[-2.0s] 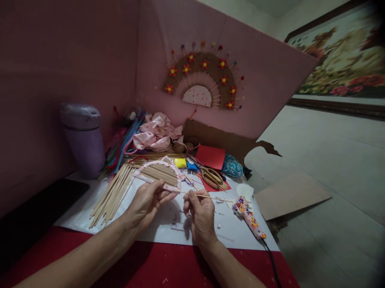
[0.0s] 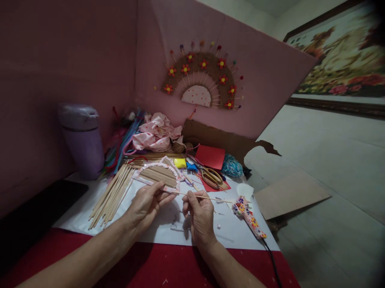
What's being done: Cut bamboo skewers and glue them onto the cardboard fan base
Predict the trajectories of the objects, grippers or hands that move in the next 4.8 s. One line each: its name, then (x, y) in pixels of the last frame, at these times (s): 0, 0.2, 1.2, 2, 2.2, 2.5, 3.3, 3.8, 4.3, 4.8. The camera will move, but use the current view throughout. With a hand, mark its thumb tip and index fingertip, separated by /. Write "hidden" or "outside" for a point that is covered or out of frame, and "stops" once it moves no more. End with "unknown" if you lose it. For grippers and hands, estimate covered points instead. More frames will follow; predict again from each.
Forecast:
bamboo skewer: (201, 197) (201, 197) (201, 197) (201, 197) (201, 197) (201, 197) (201, 197) (201, 196) (199, 187) (198, 184)
left hand: (165, 184)/(164, 186) (165, 184)/(165, 186) (165, 185)/(165, 186) (165, 185)/(164, 186) (165, 185)/(164, 186) (165, 184)/(164, 185) (165, 185)/(164, 186) (165, 185)/(164, 186) (161, 181)/(162, 180) (155, 177)/(155, 177)
right hand: (190, 191)/(192, 196) (190, 191)/(193, 196) (189, 191)/(191, 197) (191, 190)/(192, 196) (191, 190)/(192, 196) (191, 190)/(192, 196) (191, 190)/(192, 196) (192, 190)/(192, 196) (183, 194)/(185, 198) (220, 180)/(218, 181)

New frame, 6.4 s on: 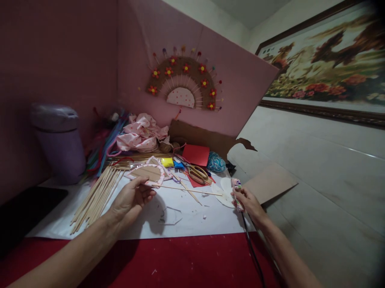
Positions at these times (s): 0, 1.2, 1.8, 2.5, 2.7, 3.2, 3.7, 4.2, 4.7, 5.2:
semicircular cardboard fan base with pink trim: (146, 174) (167, 186) stops
bamboo skewer: (186, 190) (195, 245) stops
floral hot glue gun: (237, 194) (199, 207) (195, 209) (195, 208) (194, 208) (196, 206) (195, 206) (196, 205) (198, 205) (197, 210)
white paper scrap: (224, 199) (203, 238) stops
left hand: (149, 180)/(148, 180) (169, 189)/(168, 198) stops
right hand: (233, 191)/(235, 193) (197, 219)/(197, 227) (194, 221)/(197, 231) (193, 219)/(197, 228) (192, 220)/(197, 228) (194, 217)/(203, 228) (194, 217)/(203, 228) (195, 214)/(205, 227) (197, 212)/(206, 225) (196, 221)/(203, 234)

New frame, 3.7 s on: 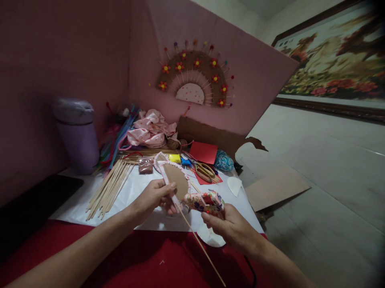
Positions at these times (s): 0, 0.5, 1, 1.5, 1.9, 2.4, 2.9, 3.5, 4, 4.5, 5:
floral hot glue gun: (207, 202) (209, 201) (211, 200) (210, 205) (208, 207) (210, 205) (207, 209) (210, 206) (216, 200) (237, 225) (244, 205)
white paper scrap: (211, 236) (211, 235) (212, 234) (210, 236) (210, 236) (211, 236) (209, 235) (211, 236) (212, 234) (214, 231) (227, 212)
right hand: (202, 213)/(211, 225) (203, 210)/(212, 224) (205, 208)/(214, 222) (204, 217)/(211, 230) (204, 217)/(210, 229) (205, 214)/(214, 227) (201, 219)/(212, 230) (205, 215)/(214, 227) (211, 208)/(213, 220) (234, 233)/(231, 234) (240, 209)/(240, 209)

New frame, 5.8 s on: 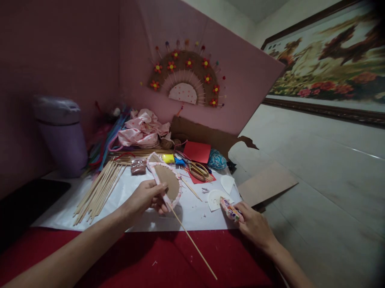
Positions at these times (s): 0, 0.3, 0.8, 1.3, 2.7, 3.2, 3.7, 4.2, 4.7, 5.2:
semicircular cardboard fan base with pink trim: (166, 182) (166, 182) (157, 173) (153, 171) (145, 166) (143, 165) (144, 165) (144, 166) stops
bamboo skewer: (191, 240) (190, 238) (188, 219) (187, 212) (187, 189) (184, 193) (183, 195) (183, 194) (185, 195) (186, 194)
bamboo skewer: (192, 190) (192, 190) (192, 190) (182, 181) (183, 179) (183, 181) (182, 183) (184, 183) stops
left hand: (172, 183)/(169, 193) (171, 183)/(169, 193) (161, 175)/(158, 182) (156, 173)/(158, 179) (154, 172)/(150, 174) (156, 173)/(154, 171) (155, 175)/(151, 174) (154, 176)/(154, 176) (158, 178)/(157, 176) (154, 177)/(155, 179)
right hand: (240, 214)/(232, 211) (234, 208)/(231, 205) (205, 188)/(203, 192) (192, 184)/(189, 185) (185, 182)/(186, 186) (181, 186)/(183, 188) (179, 187)/(181, 190) (180, 187)/(181, 190) stops

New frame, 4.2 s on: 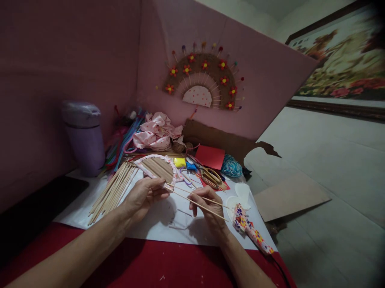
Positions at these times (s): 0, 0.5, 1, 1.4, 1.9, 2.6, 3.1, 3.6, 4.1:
bamboo skewer: (195, 203) (198, 205) (198, 204) (198, 203) (196, 203) (193, 192) (195, 196) stops
bamboo skewer: (200, 197) (202, 198) (202, 196) (202, 196) (200, 194) (198, 185) stops
right hand: (193, 195)/(194, 199) (193, 197)/(194, 199) (195, 196)/(194, 198) (195, 195)/(195, 198) (193, 195)/(194, 194) (196, 191)/(192, 186) (202, 188)/(196, 188) (197, 189)/(195, 187) (199, 189)/(194, 190)

